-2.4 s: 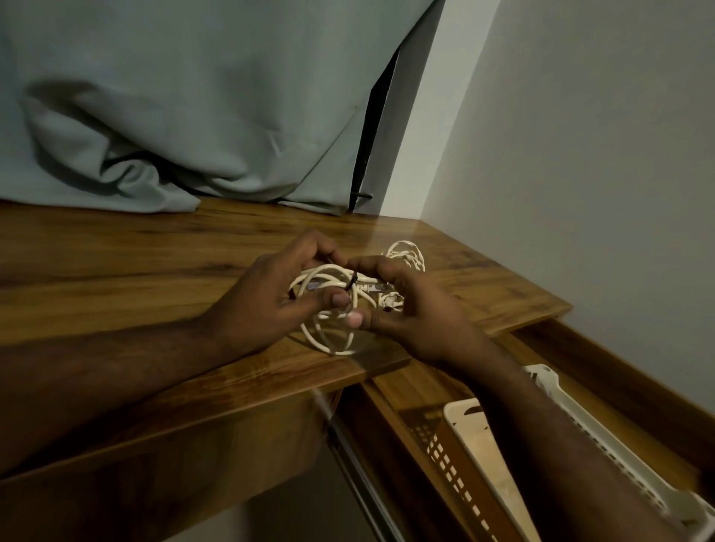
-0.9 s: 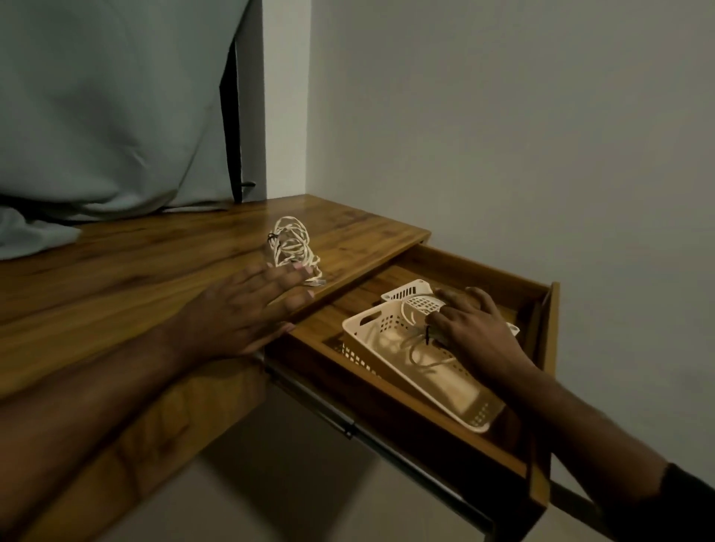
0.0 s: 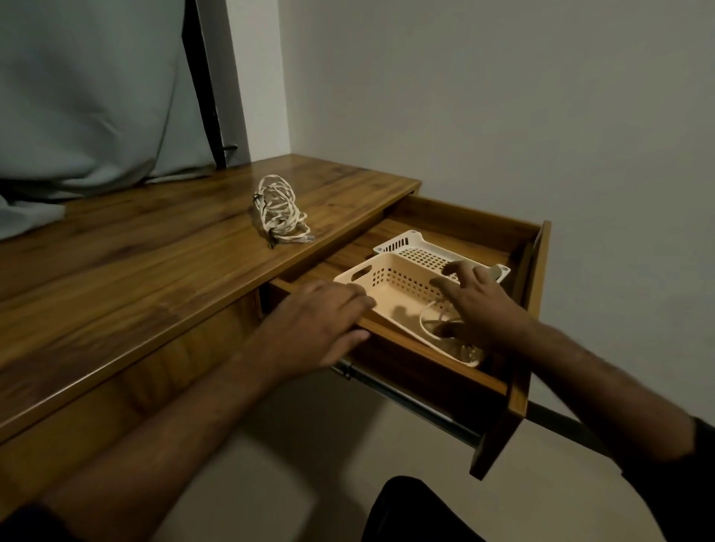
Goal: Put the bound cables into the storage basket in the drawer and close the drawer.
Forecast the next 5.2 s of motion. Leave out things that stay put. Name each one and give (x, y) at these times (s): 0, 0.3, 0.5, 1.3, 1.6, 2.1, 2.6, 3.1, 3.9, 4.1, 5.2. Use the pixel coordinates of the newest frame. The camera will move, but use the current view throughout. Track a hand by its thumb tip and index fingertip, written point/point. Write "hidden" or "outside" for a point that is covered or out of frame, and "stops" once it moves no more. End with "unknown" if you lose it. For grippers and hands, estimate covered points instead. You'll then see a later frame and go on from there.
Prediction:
coiled white cable: (447, 329) (456, 338) (456, 337) (447, 307) (443, 313) (436, 320) (447, 325) (449, 332) (441, 344) (445, 343) (446, 340)
left hand: (366, 335)/(374, 300) (459, 332)/(449, 334) (458, 337)/(444, 351) (454, 318)/(428, 283) (447, 317)/(450, 299) (429, 321)/(454, 308) (441, 327)/(454, 311) (444, 327)/(443, 327) (448, 320)/(441, 309) (441, 318)/(441, 323) (337, 235)/(334, 224)
right hand: (434, 330)/(430, 277) (440, 328)/(440, 315) (436, 302)/(445, 308) (447, 310)/(431, 279) (440, 317)/(436, 283) (431, 317)/(434, 281) (450, 320)/(443, 312) (452, 322)/(447, 323) (446, 333)/(443, 336) (459, 345)/(456, 341) (373, 259)/(371, 243)

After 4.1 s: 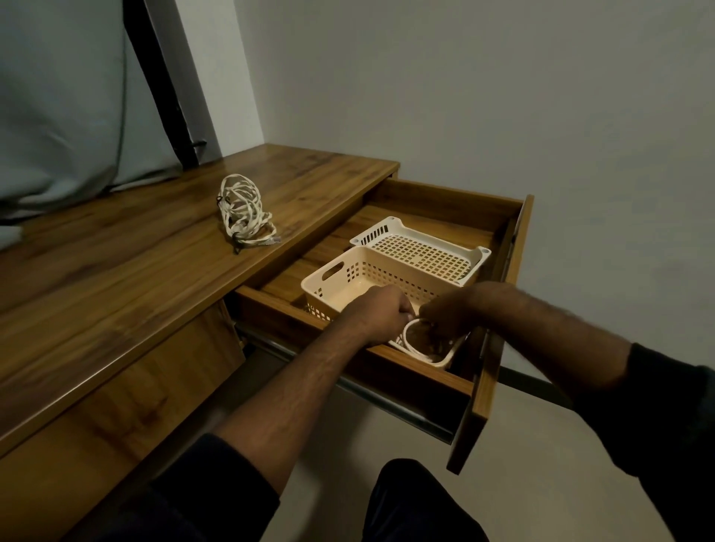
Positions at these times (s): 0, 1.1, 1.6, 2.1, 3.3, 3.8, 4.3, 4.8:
coiled white cable: (247, 219) (247, 219) (239, 211) (296, 207) hidden hidden (370, 298) (370, 298)
coiled white cable: (237, 191) (237, 191) (237, 191) (237, 191) (238, 192) (232, 205) (355, 176) (426, 249)
left hand: (412, 313)/(414, 318) (294, 239)/(292, 226) (202, 253)/(181, 237) (207, 248)/(200, 235) (212, 243)/(197, 227) (207, 239)/(194, 218) (269, 238)/(259, 207) (397, 255)/(389, 230)
right hand: (433, 338)/(432, 333) (337, 259)/(335, 241) (235, 246)/(228, 216) (300, 244)/(288, 227) (228, 234)/(224, 199) (229, 231)/(230, 210) (373, 205)/(357, 196) (444, 265)/(441, 264)

